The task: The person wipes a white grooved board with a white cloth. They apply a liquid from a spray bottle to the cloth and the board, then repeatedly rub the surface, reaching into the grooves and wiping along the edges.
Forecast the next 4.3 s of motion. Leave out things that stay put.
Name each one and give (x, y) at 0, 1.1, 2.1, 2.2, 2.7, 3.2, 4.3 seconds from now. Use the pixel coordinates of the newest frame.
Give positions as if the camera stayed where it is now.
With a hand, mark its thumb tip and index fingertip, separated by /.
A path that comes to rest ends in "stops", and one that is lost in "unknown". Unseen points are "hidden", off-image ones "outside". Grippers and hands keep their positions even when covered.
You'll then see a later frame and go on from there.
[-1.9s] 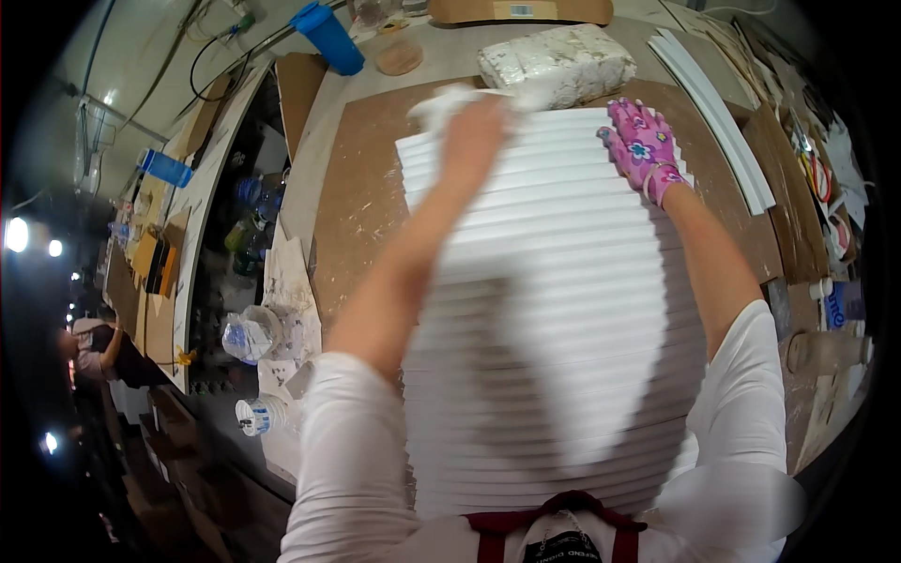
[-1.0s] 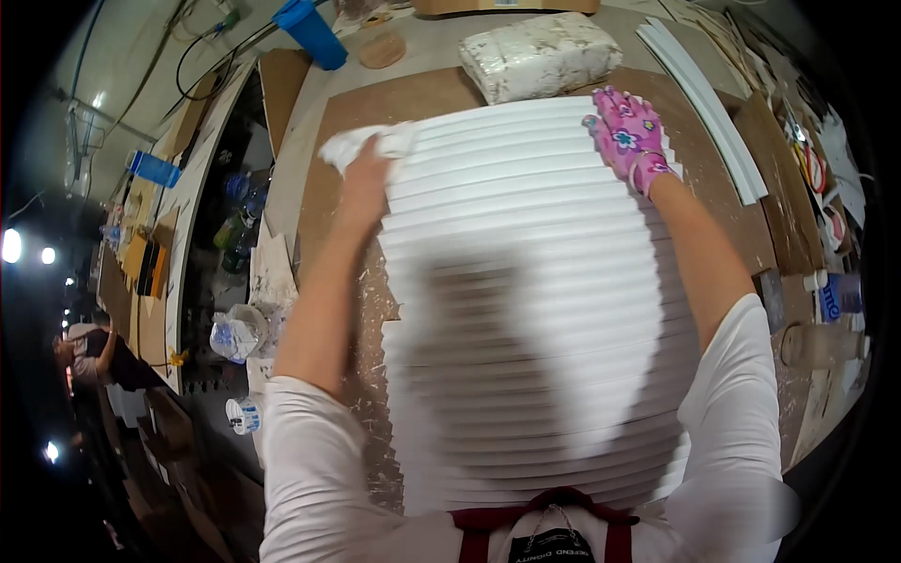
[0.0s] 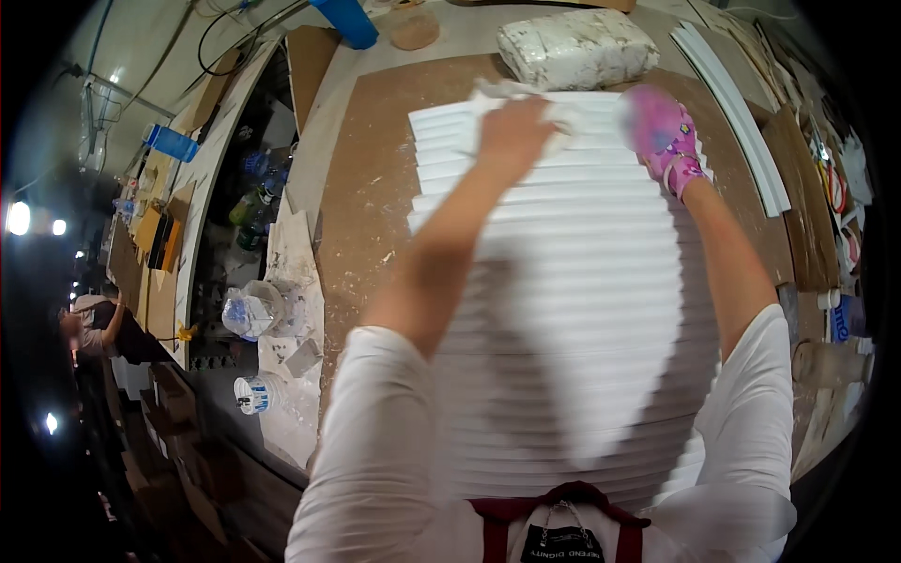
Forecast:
white cloth: (512, 101) (561, 106) (392, 152) (530, 161) (441, 196) (582, 106) (585, 105)
left hand: (546, 127)/(536, 103) (574, 140)/(574, 122) (450, 164)/(456, 160) (549, 205)/(555, 184) (464, 202)/(461, 184) (565, 126)/(554, 120) (490, 111)/(472, 98)
right hand: (632, 120)/(641, 94) (635, 122)/(638, 96) (642, 207)/(650, 168) (639, 206)/(645, 166) (641, 206)/(647, 168) (635, 211)/(643, 170) (598, 121)/(583, 105)

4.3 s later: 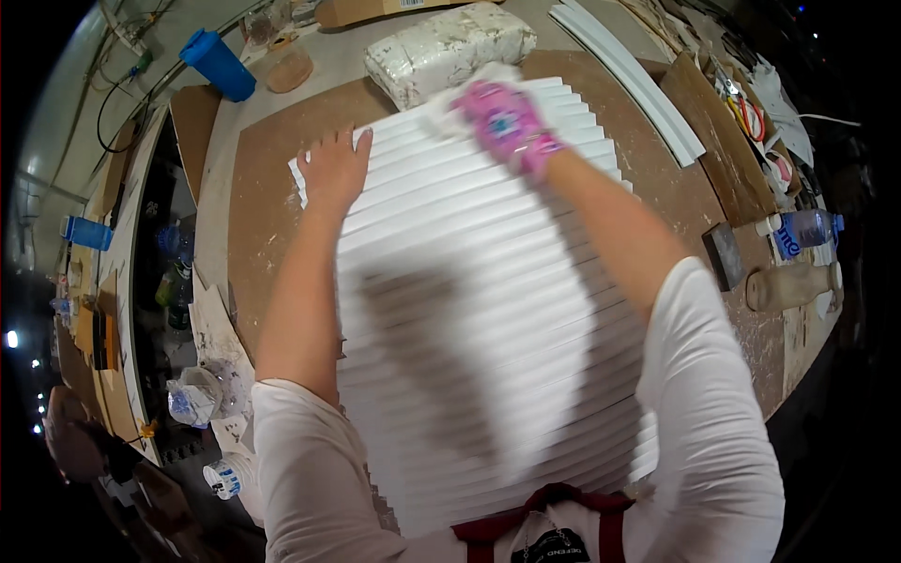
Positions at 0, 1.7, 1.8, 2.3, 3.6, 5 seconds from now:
white cloth: (462, 107) (474, 156) (463, 194) (538, 192) (569, 207) (521, 480)
left hand: (366, 138)/(348, 129) (404, 201)/(386, 162) (427, 227)/(411, 185) (431, 227)/(410, 183) (384, 274)/(356, 236) (493, 522)/(469, 490)
right hand: (478, 120)/(460, 108) (607, 113)/(591, 91) (608, 128)/(588, 107) (573, 196)/(552, 183) (590, 220)/(585, 201) (534, 472)/(515, 418)

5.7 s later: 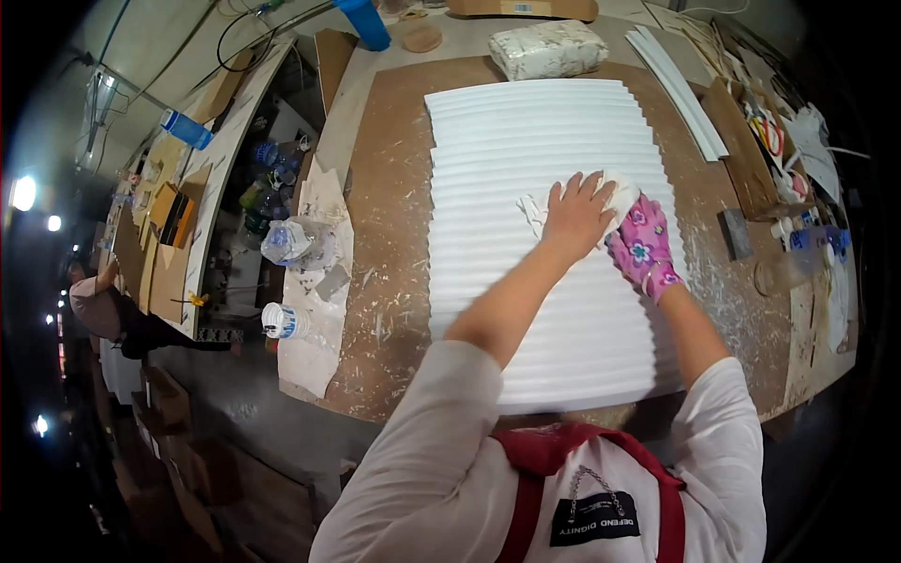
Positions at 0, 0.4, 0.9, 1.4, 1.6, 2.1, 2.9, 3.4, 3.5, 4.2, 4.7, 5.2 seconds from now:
white cloth: (598, 201) (391, 223) (461, 304) (556, 348) (583, 364) (611, 377) (459, 394) (403, 377) (389, 376) (706, 362) (713, 344) (760, 302)
left hand: (607, 213)/(608, 183) (383, 214)/(380, 215) (468, 288)/(464, 270) (509, 398)/(496, 345) (513, 397)/(507, 345) (612, 383)/(613, 340) (501, 373)/(507, 368) (400, 363)/(393, 354) (369, 366)/(361, 353) unknown
right hand: (609, 236)/(617, 200) (608, 225)/(612, 192) (606, 325)/(612, 285) (577, 372)/(575, 329) (608, 368)/(593, 350) (587, 425)/(611, 362) (583, 394)/(586, 352) (579, 395)/(584, 352) (576, 391)/(582, 346) (709, 364)/(716, 341) (723, 348)/(725, 345) (611, 385)/(602, 343)

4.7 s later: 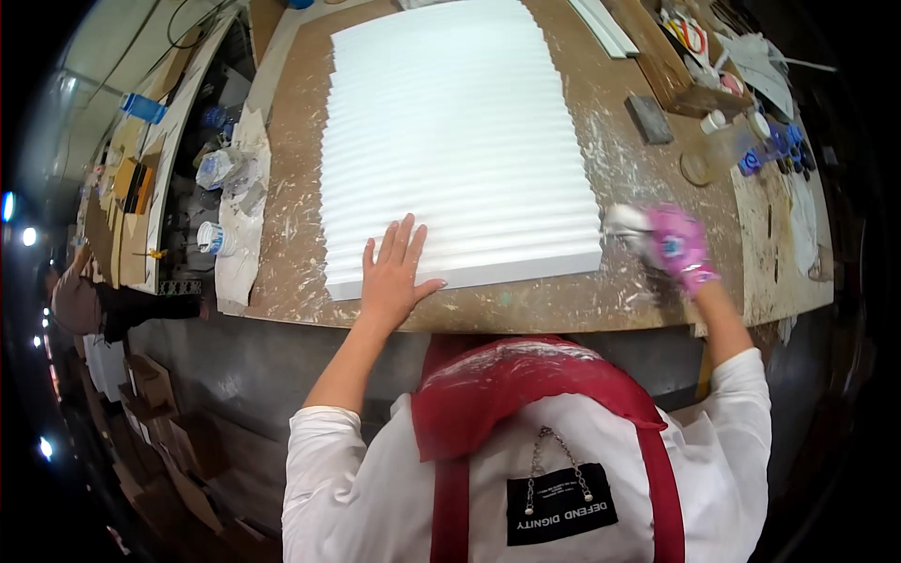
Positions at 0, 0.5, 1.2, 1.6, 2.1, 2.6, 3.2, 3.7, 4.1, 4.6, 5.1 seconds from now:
white cloth: (629, 227) (685, 183) stops
white grooved board of slats: (450, 134) (450, 134) (450, 134) (450, 134) (441, 138) (465, 131) (468, 147) (455, 163) stops
left hand: (439, 282)/(422, 227) (447, 273)/(424, 217) (461, 264)/(440, 208) (379, 184)/(372, 142) (361, 21)/(359, 10) (402, 18)/(404, 20) (469, 54)/(456, 46) (464, 68)/(455, 46) (322, 183)/(315, 154) (322, 258)/(309, 235) (278, 141)/(302, 133)
right hand: (643, 231)/(647, 230) (505, 264)/(482, 215) (510, 258)/(487, 211) (510, 283)/(499, 256) (461, 292)/(469, 295) (445, 281)/(453, 286) (447, 295)/(450, 288) (463, 306)/(459, 302) (590, 257)/(580, 251) (605, 184)/(614, 156) (629, 146)/(634, 128)

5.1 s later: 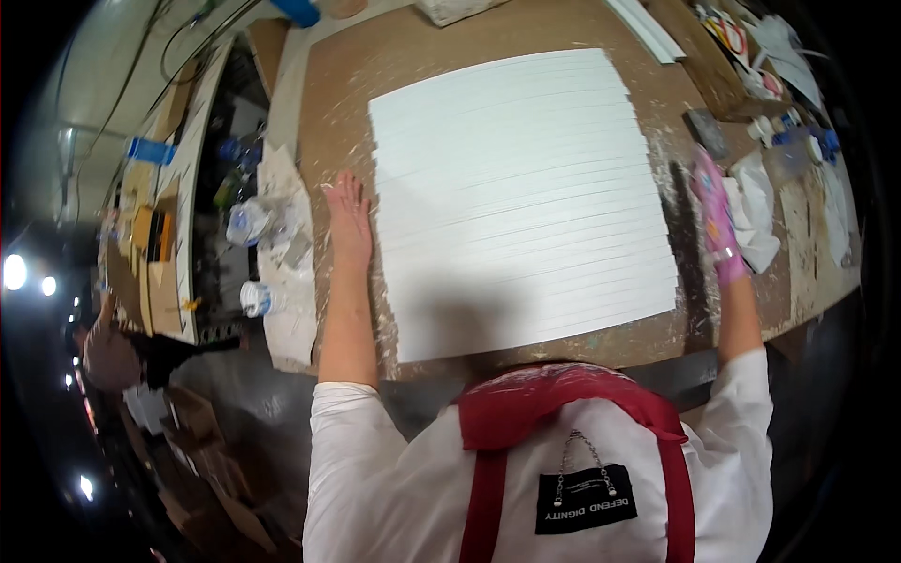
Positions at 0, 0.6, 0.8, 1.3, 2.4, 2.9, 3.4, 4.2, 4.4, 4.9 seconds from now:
white cloth: (753, 211) (753, 211) (753, 211) (753, 211) (753, 211) (741, 217) (719, 222) (751, 328) (761, 313) (743, 280)
left hand: (322, 188)/(344, 172) (346, 148)/(364, 142) (357, 107)/(387, 111) (342, 205)/(365, 188) (455, 330)/(409, 270) (446, 241)/(422, 198) (473, 229)/(474, 197) (755, 246)/(749, 247) (791, 270)/(775, 260) (750, 207)/(740, 212)
right hand: (697, 173)/(697, 149) (643, 120)/(632, 94) (621, 80)/(623, 78) (668, 142)/(665, 134) (749, 231)/(770, 206) (722, 187)/(742, 162) (764, 234)/(754, 219) (758, 325)/(780, 300) (775, 305)/(787, 269) (764, 285)/(746, 255)

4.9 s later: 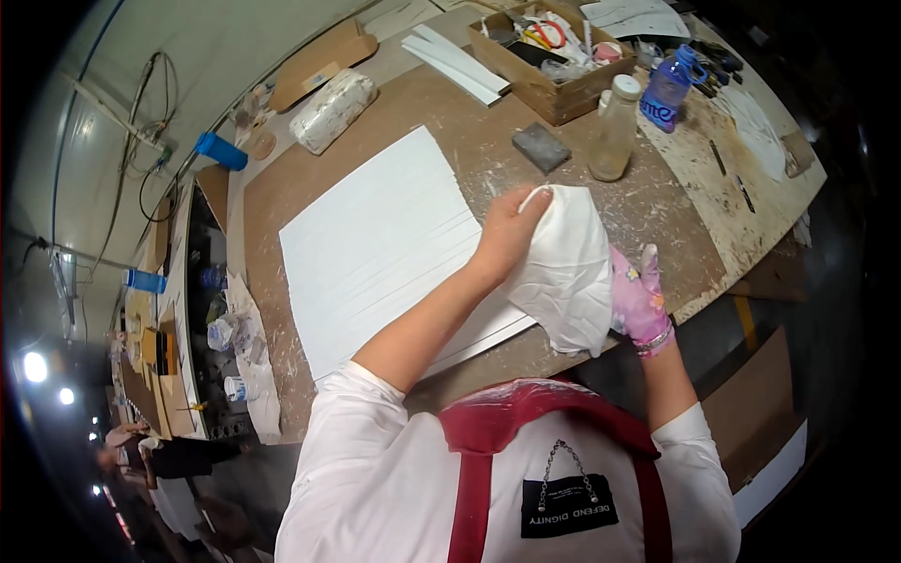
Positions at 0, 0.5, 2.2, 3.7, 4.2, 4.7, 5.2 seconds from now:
white cloth: (566, 267) (704, 126) (619, 327) (653, 235) (609, 201) (390, 298) (364, 321)
clear bottle with white cap: (614, 131) (614, 131) (636, 261) (622, 106) (625, 120) stops
left hand: (552, 195)/(557, 204) (599, 151)/(581, 107) (538, 219)/(573, 185) (632, 156)/(607, 109) (541, 157)/(537, 149) (388, 303)/(404, 280) (340, 327)/(359, 313)
right hand: (619, 257)/(589, 239) (719, 138)/(720, 111) (632, 256)/(632, 235) (690, 244)/(694, 229) (657, 192)/(652, 178) (441, 262)/(427, 258) (437, 299)/(432, 276)

